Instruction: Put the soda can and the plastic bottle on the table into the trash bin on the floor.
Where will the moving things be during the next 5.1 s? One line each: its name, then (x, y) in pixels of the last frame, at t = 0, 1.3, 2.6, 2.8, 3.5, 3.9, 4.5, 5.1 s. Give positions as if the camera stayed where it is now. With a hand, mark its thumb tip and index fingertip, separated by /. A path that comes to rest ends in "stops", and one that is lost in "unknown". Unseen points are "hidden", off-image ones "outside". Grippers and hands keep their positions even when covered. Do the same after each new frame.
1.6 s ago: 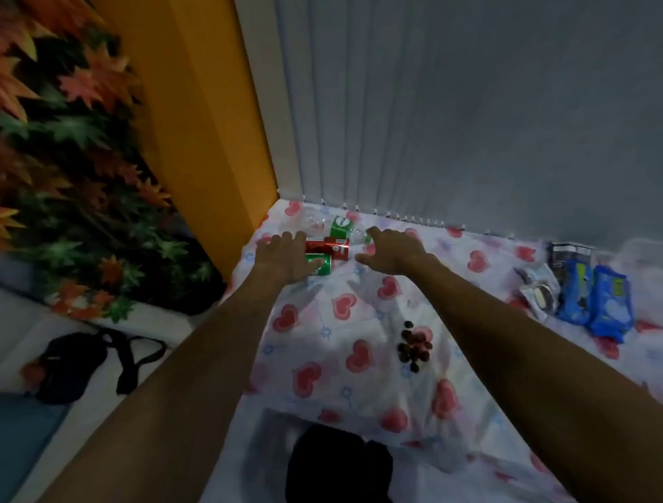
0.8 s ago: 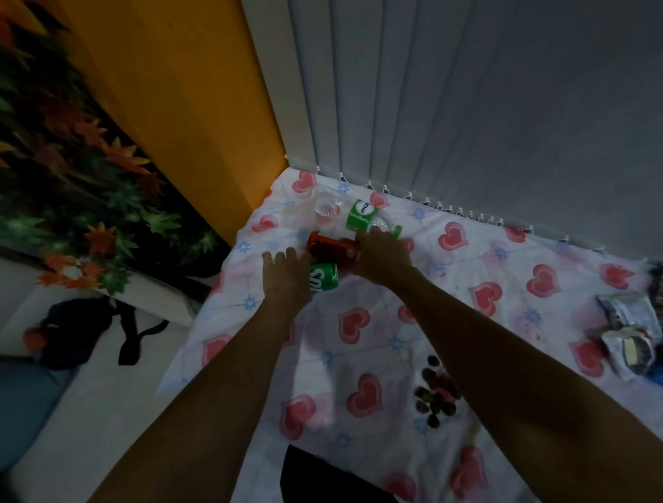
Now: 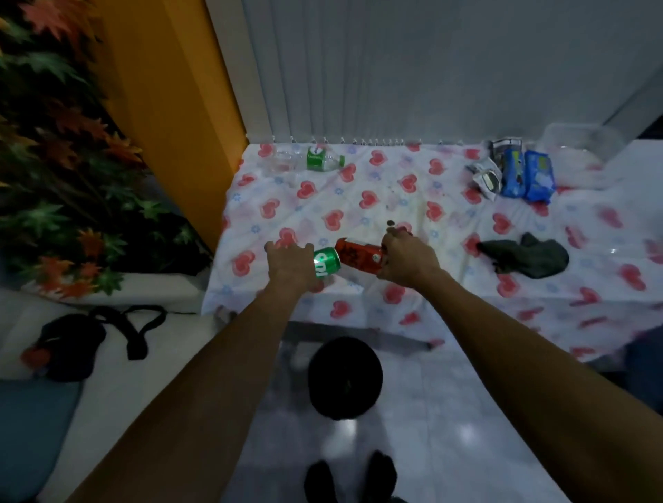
red soda can: (360, 256) (355, 374) stops
plastic bottle with green label: (313, 160) (313, 160) (313, 160) (309, 158) (319, 171) (356, 225) (374, 371) (358, 388)
clear plastic cup: (278, 166) (278, 166) hidden hidden (288, 173) (310, 225) (337, 352) (337, 371)
left hand: (325, 281)/(306, 257) (351, 325)/(329, 318) (284, 168)/(278, 163) (281, 177)/(286, 160) (287, 191)/(278, 169) (319, 238)/(293, 215) (352, 364)/(332, 353) (354, 376)/(334, 377)
right hand: (376, 273)/(387, 249) (363, 332)/(378, 328) (304, 156)/(318, 149) (310, 163)/(317, 140) (310, 175)/(327, 156) (352, 233)/(370, 212) (374, 369)/(393, 350) (355, 381)/(366, 388)

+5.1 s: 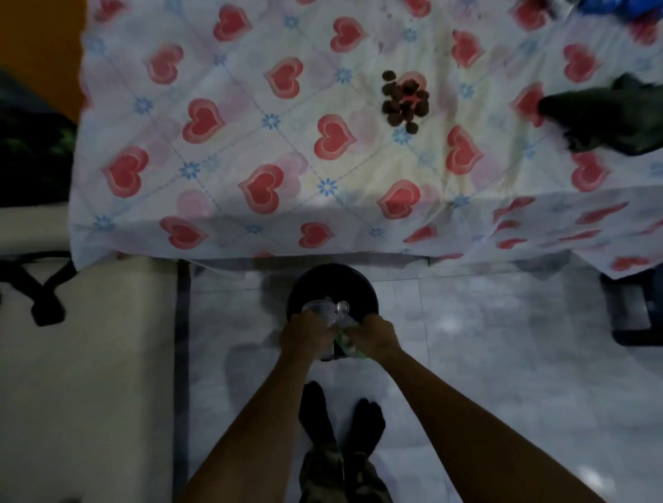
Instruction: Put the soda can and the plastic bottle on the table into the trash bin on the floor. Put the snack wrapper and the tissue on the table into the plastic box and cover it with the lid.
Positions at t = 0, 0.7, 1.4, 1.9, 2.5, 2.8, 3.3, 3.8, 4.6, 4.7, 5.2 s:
left hand: (342, 324)/(315, 325) (372, 254)/(332, 237) outside outside outside outside outside outside outside outside outside
right hand: (344, 329)/(359, 333) (378, 266)/(397, 262) outside outside outside outside outside outside outside outside outside

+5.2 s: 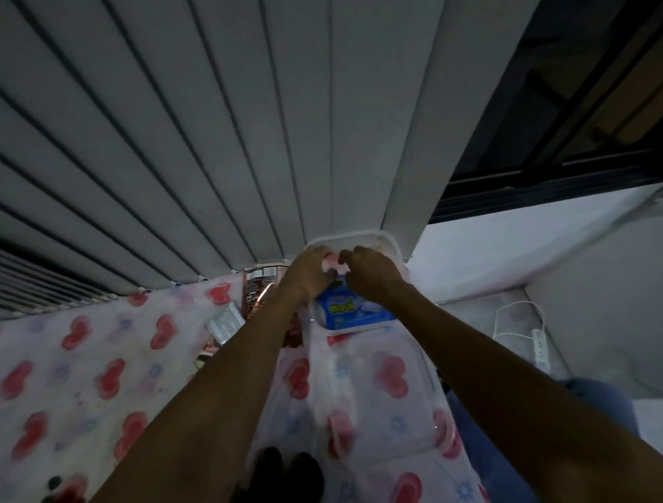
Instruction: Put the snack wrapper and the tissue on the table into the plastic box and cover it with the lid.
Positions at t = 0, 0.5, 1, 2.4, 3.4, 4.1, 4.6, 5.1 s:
small silver wrapper: (226, 325) (227, 331) (226, 290) hidden (343, 269) hidden hidden hidden
small chocolate pie wrapper: (207, 355) (225, 352) (210, 328) (328, 259) (313, 270) hidden hidden hidden
brown foil snack pouch: (267, 298) (267, 298) (267, 298) (267, 298) (249, 310) (351, 281) (352, 281) (326, 290)
clear plastic box: (354, 281) (354, 281) (354, 281) (354, 281) (354, 281) (354, 281) (355, 283) (328, 290)
left hand: (333, 272)/(333, 255) (236, 360)/(208, 333) (222, 327)/(200, 300) (333, 281)/(334, 261) (233, 315)/(230, 300) (344, 288)/(331, 276) (345, 294)/(323, 262) (312, 300)/(289, 279)
right hand: (353, 275)/(343, 260) (238, 341)/(221, 315) (226, 309)/(228, 272) (338, 277)/(341, 257) (259, 305)/(271, 290) (366, 270)/(371, 257) (359, 279)/(388, 256) (333, 283)/(360, 261)

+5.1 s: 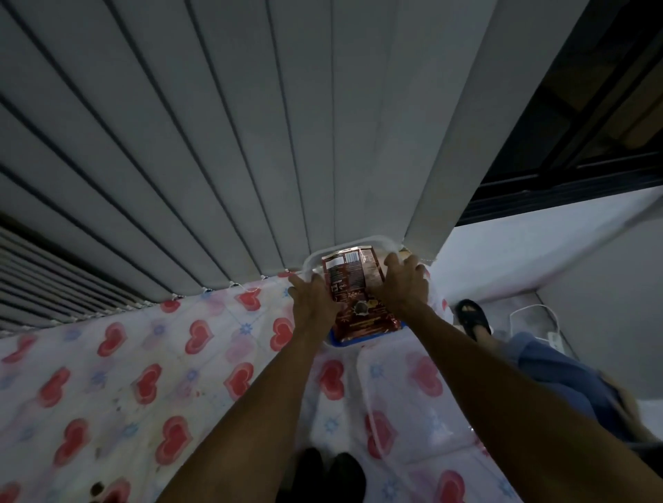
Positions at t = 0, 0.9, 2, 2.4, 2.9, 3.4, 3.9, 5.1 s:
brown foil snack pouch: (358, 292) (308, 301) stops
clear plastic box: (359, 292) (311, 305) stops
clear plastic lid: (416, 394) (416, 394) (431, 358) (322, 283) (299, 301) (305, 297) (304, 300) (307, 303)
left hand: (346, 303)/(322, 282) (368, 336)/(357, 327) (384, 335)/(364, 328) (229, 260)/(259, 281) (273, 325)/(253, 304) (288, 322)/(267, 309) (286, 328)/(267, 314) (289, 329)/(270, 323)
right hand: (365, 285)/(390, 263) (383, 321)/(402, 307) (480, 318)/(500, 310) (423, 221)/(391, 241) (350, 299)/(355, 272) (353, 291)/(354, 269) (351, 298)/(355, 278) (352, 307)/(356, 289)

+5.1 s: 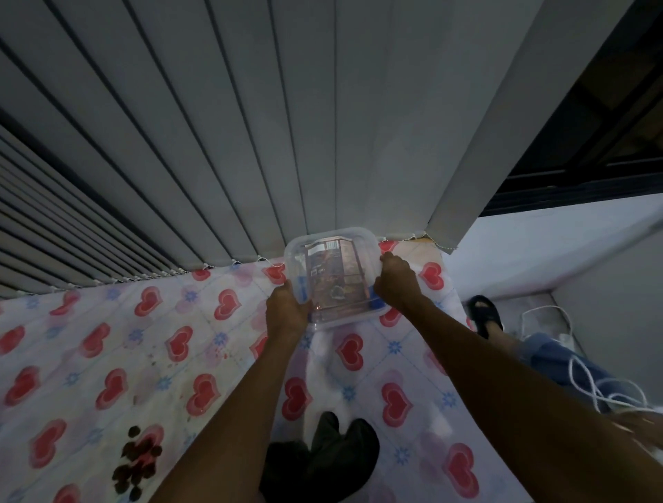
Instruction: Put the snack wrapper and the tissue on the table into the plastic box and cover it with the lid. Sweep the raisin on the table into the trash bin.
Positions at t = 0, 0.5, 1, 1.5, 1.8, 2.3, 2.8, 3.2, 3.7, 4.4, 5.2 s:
left hand: (318, 299)/(300, 292) (344, 296)/(301, 252) (344, 299)/(301, 251) (332, 305)/(305, 259) (334, 305)/(305, 258) (325, 315)/(311, 291) (299, 393)/(286, 365) outside/(194, 475) outside outside outside
right hand: (378, 282)/(382, 267) (372, 273)/(367, 241) (360, 289)/(359, 246) (360, 307)/(362, 245) (360, 309)/(359, 246) (357, 309)/(360, 272) (321, 403)/(327, 368) outside/(264, 467) outside outside outside/(278, 473)

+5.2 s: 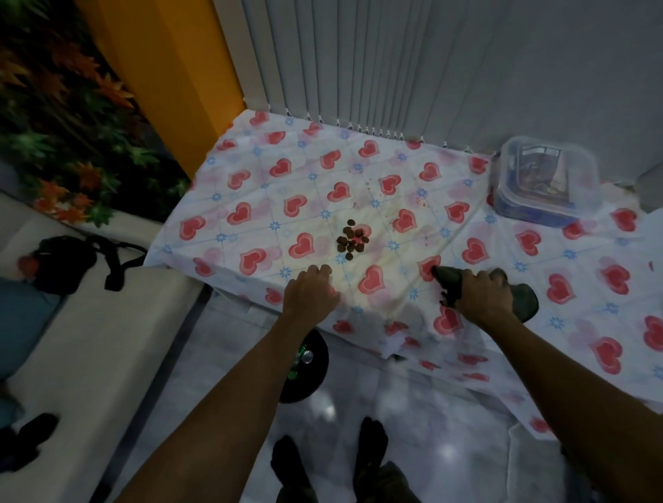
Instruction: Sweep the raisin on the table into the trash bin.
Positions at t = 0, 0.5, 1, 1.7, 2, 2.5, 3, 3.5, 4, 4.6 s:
dark green cloth: (487, 292) (487, 293) (487, 290) (394, 249) (352, 257) (323, 274) (288, 358) (322, 376) (327, 376) (320, 380)
round black trash bin: (298, 365) (298, 365) (298, 365) (298, 365) (298, 365) (298, 365) (298, 365) (298, 365) (296, 359) (285, 367)
left hand: (337, 292)/(327, 271) (363, 293)/(352, 271) (374, 293)/(360, 272) (318, 292)/(303, 268) (278, 301)/(267, 278) (244, 311)/(236, 290) (260, 368)/(250, 352) (266, 382)/(257, 371) (265, 370)/(248, 364) (245, 367)/(236, 369)
right hand: (450, 298)/(466, 281) (451, 297)/(470, 280) (461, 291)/(468, 277) (399, 240)/(407, 230) (353, 252)/(359, 240) (320, 270)/(324, 249) (280, 362)/(288, 353) (315, 375)/(322, 374) (323, 364)/(326, 363) (315, 366)/(316, 365)

